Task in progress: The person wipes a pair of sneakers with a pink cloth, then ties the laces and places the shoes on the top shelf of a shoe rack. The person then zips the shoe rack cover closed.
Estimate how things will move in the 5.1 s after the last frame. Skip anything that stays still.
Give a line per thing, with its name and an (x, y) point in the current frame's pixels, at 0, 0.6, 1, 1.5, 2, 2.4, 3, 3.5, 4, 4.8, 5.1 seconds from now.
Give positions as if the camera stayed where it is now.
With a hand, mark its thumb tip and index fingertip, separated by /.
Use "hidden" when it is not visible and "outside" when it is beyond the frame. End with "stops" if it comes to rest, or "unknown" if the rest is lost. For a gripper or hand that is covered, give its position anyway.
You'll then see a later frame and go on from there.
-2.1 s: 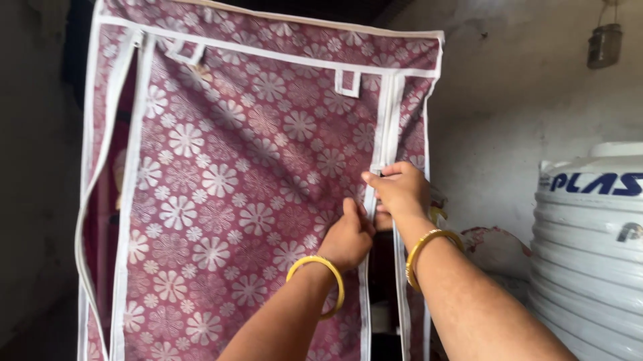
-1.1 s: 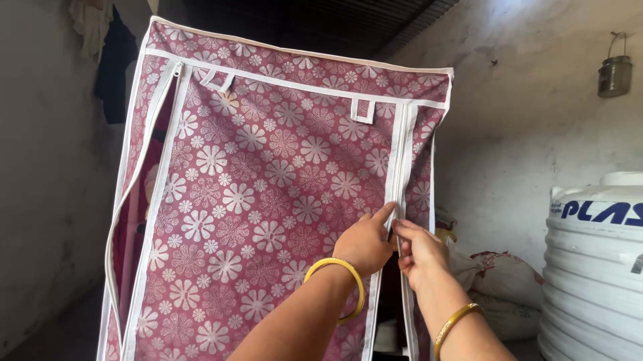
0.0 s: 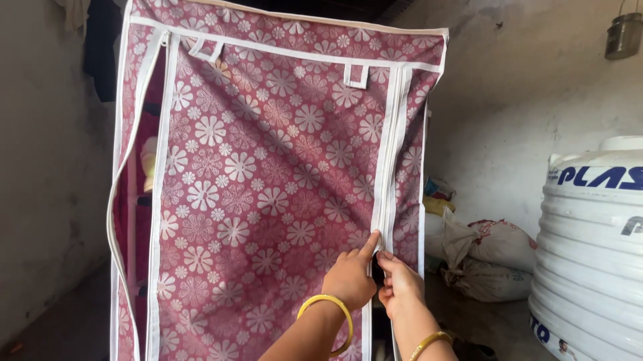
maroon floral shoe rack cover: (269, 201) (278, 210) (275, 209) (273, 210) (276, 207) (279, 218) (276, 268) (267, 290) (274, 301) (277, 302) (278, 311)
left hand: (372, 284)/(376, 231) (382, 319)/(381, 268) (379, 327)/(380, 272) (371, 326)/(375, 279) (371, 355)/(379, 296) outside/(378, 323) outside/(384, 325) outside/(384, 322) outside/(388, 343) outside outside
right hand: (381, 254)/(382, 251) (389, 283)/(388, 274) (390, 287)/(390, 277) (390, 287)/(392, 283) (388, 315)/(387, 311) (390, 350)/(387, 345) outside outside outside outside outside

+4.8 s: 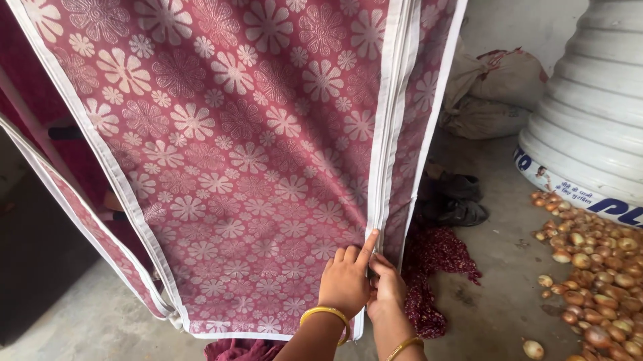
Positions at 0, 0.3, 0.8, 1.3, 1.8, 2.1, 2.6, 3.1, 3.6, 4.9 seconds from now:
maroon floral shoe rack cover: (251, 145) (255, 155) (252, 149) (264, 155) (270, 167) (263, 168) (256, 137) (259, 68) (281, 11) outside
left hand: (365, 282)/(372, 232) (368, 268)/(366, 259) (357, 273)/(362, 266) (354, 279)/(357, 273) (350, 287)/(355, 277) (343, 290)/(353, 280) (332, 289)/(338, 280) (314, 248)/(314, 244) (247, 123)/(250, 114) outside
right hand: (372, 258)/(376, 253) (375, 262)/(374, 258) (371, 280)/(375, 276) (364, 284)/(368, 278) (362, 289)/(365, 285) (370, 304)/(370, 292) (335, 296)/(328, 292) (314, 256)/(314, 251) (254, 119)/(253, 106) outside

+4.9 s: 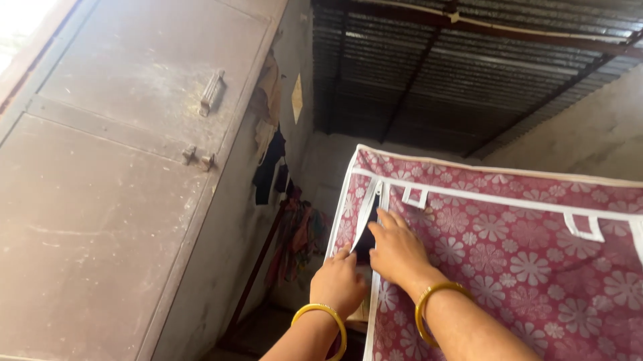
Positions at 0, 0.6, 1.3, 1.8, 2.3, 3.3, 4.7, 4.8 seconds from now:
maroon floral shoe rack cover: (492, 286) (483, 306) (476, 309) (477, 307) (483, 306) (499, 315) (459, 290) (461, 296)
left hand: (357, 279)/(352, 258) (350, 277)/(359, 260) (363, 304)/(352, 271) (365, 310)/(353, 270) (375, 306)/(362, 275) (401, 300)/(406, 281) (361, 278)/(367, 264) (360, 279)/(366, 264)
right hand: (375, 254)/(372, 226) (383, 244)/(386, 220) (382, 236)/(389, 204) (388, 267)/(385, 213) (401, 270)/(389, 227) (405, 274)/(395, 235) (390, 201)/(388, 194) (390, 201)/(388, 192)

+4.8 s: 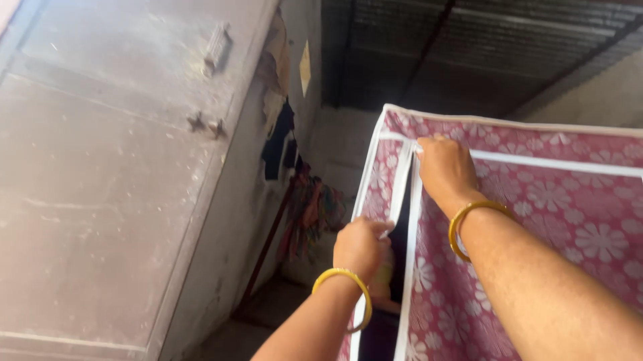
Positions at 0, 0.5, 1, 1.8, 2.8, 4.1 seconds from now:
maroon floral shoe rack cover: (512, 261) (521, 283) (501, 299) outside outside outside
left hand: (386, 245)/(393, 228) (371, 264)/(381, 236) (363, 317)/(354, 299) outside outside outside
right hand: (420, 153)/(417, 143) (399, 209)/(401, 207) (380, 275)/(384, 272) outside outside outside

